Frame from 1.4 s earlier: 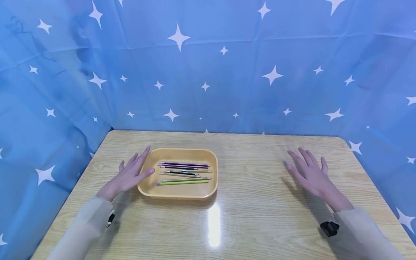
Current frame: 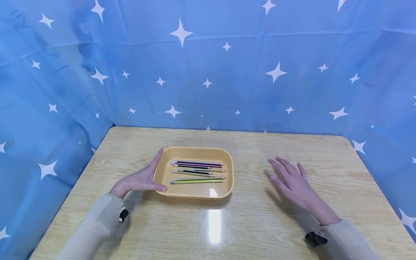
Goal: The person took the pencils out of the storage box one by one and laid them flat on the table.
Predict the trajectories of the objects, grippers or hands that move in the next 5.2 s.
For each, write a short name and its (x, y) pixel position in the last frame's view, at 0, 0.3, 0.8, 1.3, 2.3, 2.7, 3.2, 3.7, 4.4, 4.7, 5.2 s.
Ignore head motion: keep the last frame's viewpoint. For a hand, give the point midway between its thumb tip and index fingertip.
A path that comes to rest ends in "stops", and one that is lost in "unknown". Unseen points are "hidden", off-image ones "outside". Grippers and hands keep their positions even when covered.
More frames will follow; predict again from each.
natural wood pencil: (209, 170) (209, 170) (209, 170) (209, 170) (209, 170) (206, 169) (206, 169) (208, 170) (205, 161) (210, 154) (233, 154)
right hand: (275, 168) (265, 171) (243, 170) (224, 170) (207, 166) (207, 169) (206, 170) (207, 172) (201, 160) (207, 154) (232, 153)

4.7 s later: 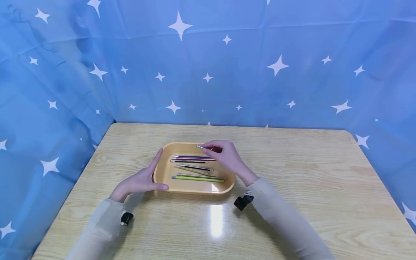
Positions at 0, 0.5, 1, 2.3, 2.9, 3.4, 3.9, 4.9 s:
natural wood pencil: (211, 150) (233, 150) (251, 155) (305, 163) (322, 167) (322, 169) (322, 171) (323, 172)
right hand: (208, 150) (232, 149) (250, 154) (307, 160) (324, 163) stops

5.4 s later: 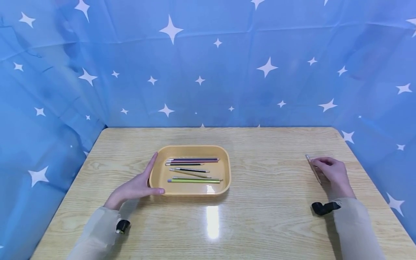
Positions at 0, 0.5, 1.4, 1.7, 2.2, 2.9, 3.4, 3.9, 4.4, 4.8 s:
right hand: (317, 160) (317, 161) (273, 139) (254, 146) (236, 149) (216, 156) (208, 159) (203, 162) (200, 166) (198, 166)

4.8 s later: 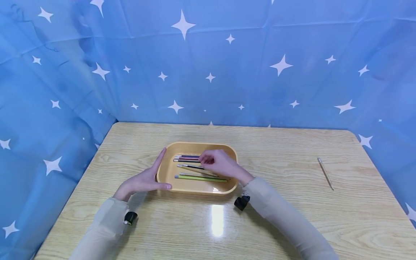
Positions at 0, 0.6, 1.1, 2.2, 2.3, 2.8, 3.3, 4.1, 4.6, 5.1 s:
black pencil with white eraser: (200, 168) (199, 168) (199, 167) (198, 163) (198, 162) (198, 159) (206, 156) (217, 154) (228, 153) (235, 154)
right hand: (205, 165) (202, 168) (203, 168) (202, 165) (202, 164) (202, 161) (213, 159) (225, 158) (235, 156) (242, 156)

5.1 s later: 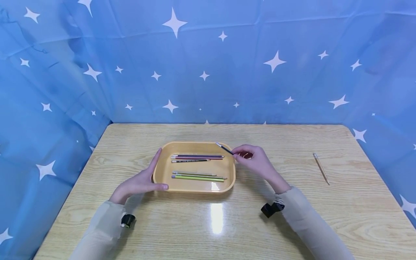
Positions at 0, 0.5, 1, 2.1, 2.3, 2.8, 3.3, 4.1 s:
black pencil with white eraser: (231, 152) (235, 154) (238, 154) (256, 159) (262, 161) (276, 164) (290, 164) (307, 166)
right hand: (238, 155) (242, 156) (245, 157) (265, 161) (269, 163) (284, 167) (298, 167) (316, 169)

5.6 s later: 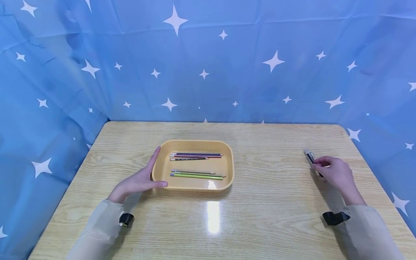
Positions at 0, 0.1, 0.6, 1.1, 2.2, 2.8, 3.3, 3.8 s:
right hand: (319, 164) (319, 164) (320, 165) (320, 166) (303, 163) (289, 162) (280, 162) (272, 166)

